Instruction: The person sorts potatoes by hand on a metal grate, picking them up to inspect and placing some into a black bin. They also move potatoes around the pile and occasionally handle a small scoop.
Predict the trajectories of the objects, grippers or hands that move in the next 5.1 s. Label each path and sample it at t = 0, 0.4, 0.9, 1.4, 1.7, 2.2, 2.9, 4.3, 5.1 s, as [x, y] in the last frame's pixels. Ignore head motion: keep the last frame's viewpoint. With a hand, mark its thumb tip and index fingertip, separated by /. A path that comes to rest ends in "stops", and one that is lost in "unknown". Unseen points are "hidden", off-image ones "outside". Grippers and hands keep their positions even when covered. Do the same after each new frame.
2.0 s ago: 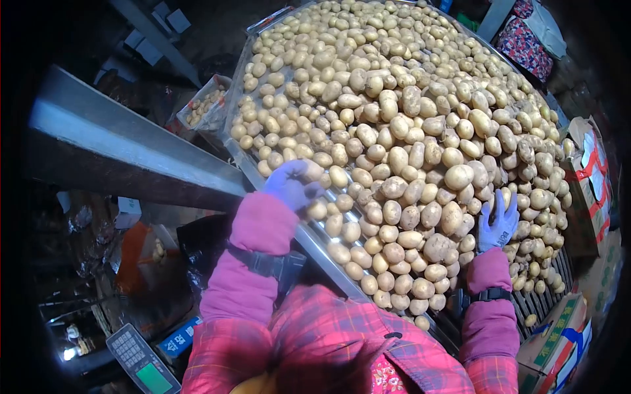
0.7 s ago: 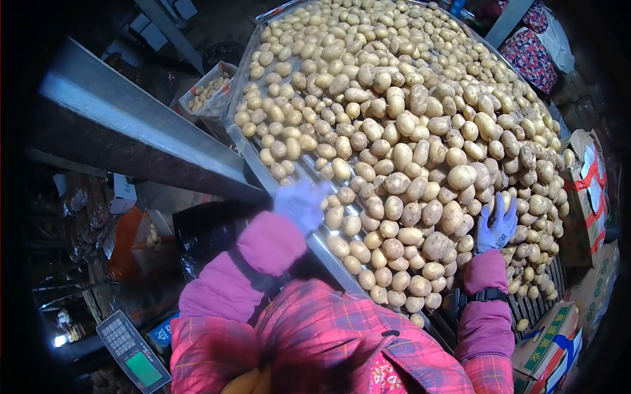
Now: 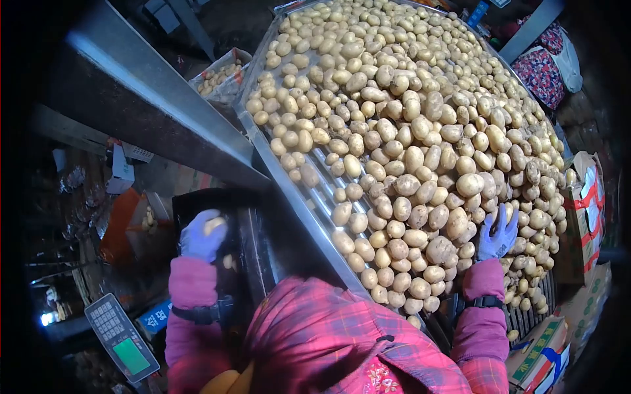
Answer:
handful of yellow potatoes: hidden hidden hidden hidden hidden hidden [377, 146] hidden [320, 195]
left hand: [225, 228]/[216, 213] [317, 216]/[318, 195] [332, 157]/[335, 140] [385, 159]/[379, 149] [352, 169]/[357, 155] [405, 141]/[391, 121] [379, 154]/[381, 135] [382, 149]/[377, 131] [304, 169]/[335, 182]

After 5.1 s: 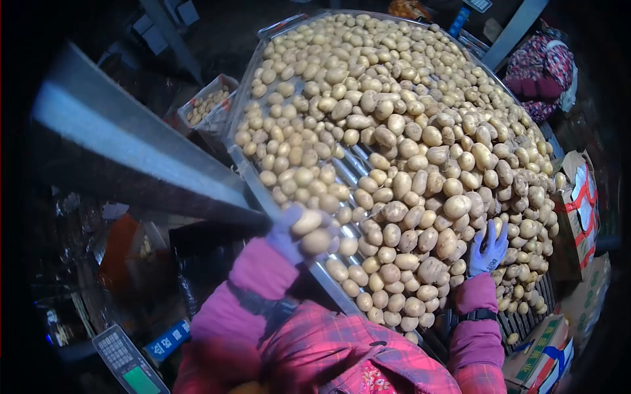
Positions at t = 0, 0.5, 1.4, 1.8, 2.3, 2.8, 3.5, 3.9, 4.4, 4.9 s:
handful of yellow potatoes: hidden hidden hidden hidden [317, 169] [260, 218] [202, 273] hidden hidden hidden
left hand: [294, 208]/[324, 217] [253, 266]/[251, 252] [371, 156]/[362, 139] [362, 162]/[355, 144] [326, 160]/[328, 156] [362, 183]/[357, 163] [195, 264]/[210, 261] [254, 259]/[260, 249] [342, 218]/[346, 192] [338, 191]/[330, 178]

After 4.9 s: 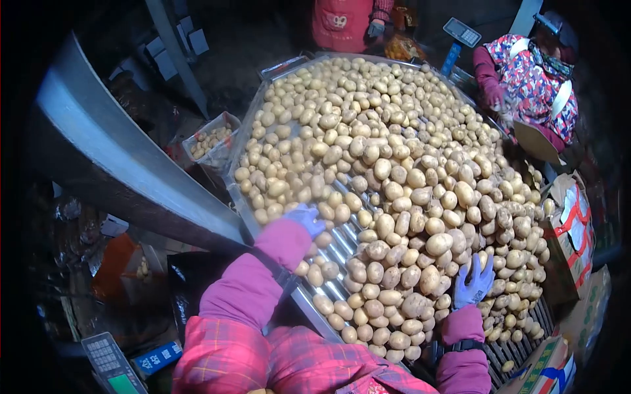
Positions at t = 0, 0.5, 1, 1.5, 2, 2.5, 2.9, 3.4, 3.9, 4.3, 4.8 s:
handful of yellow potatoes: hidden hidden [316, 254] [204, 304] hidden hidden hidden hidden hidden hidden hidden
yellow potato: hidden hidden hidden hidden hidden [228, 303] [213, 315] hidden hidden hidden hidden
left hand: [325, 231]/[319, 218] [335, 304]/[340, 296] [320, 258]/[324, 244] [209, 301]/[205, 295] [329, 223]/[327, 203] [234, 308]/[233, 294] [219, 327]/[213, 315] [328, 292]/[329, 267] [352, 145]/[334, 132] [359, 142]/[349, 133] [360, 197]/[357, 182]

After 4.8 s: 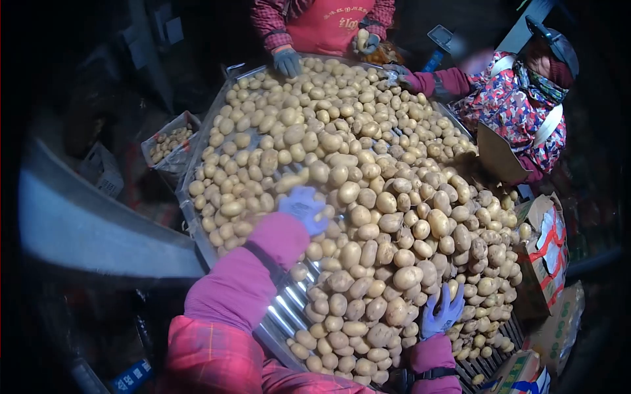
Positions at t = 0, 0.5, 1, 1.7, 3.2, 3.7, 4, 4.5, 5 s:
left hand: [323, 221]/[320, 204] [297, 271]/[288, 246] [295, 275]/[287, 248] [296, 271]/[286, 243] stops
right hand: [432, 297]/[445, 285] [431, 300]/[445, 287] [452, 301]/[464, 286] [466, 346]/[476, 351] [416, 280]/[422, 262] [413, 305]/[430, 288] [408, 319]/[429, 303] [412, 319]/[431, 309] [430, 314]/[439, 308]

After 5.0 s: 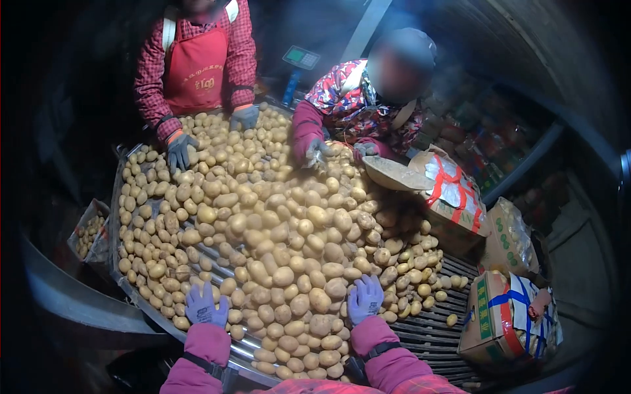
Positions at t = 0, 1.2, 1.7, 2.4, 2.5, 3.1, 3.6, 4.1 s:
left hand: [224, 301]/[207, 283] [224, 297]/[207, 283] [223, 298]/[208, 284] [224, 299]/[207, 284] [224, 299]/[208, 284] [223, 301]/[207, 285] [207, 284]/[204, 282] [178, 306]/[181, 304]

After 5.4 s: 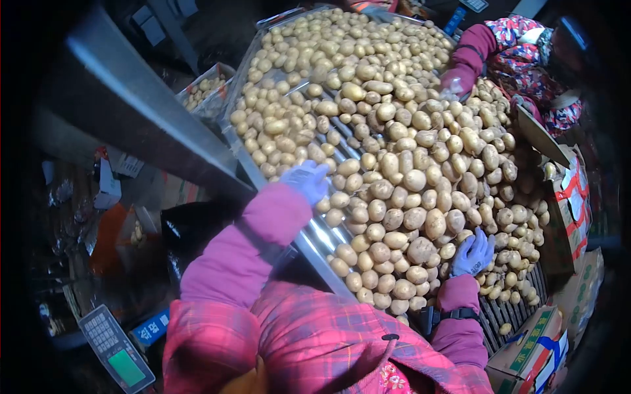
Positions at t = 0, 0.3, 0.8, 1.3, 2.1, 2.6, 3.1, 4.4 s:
pair of yellow potatoes: hidden hidden [354, 178] [332, 175] hidden hidden hidden hidden
left hand: [324, 186]/[327, 168] [347, 168]/[347, 152] [354, 178]/[358, 159] [327, 159]/[343, 166] [282, 221]/[277, 203] [331, 191]/[326, 163] [328, 127]/[320, 110] [341, 193]/[343, 169]

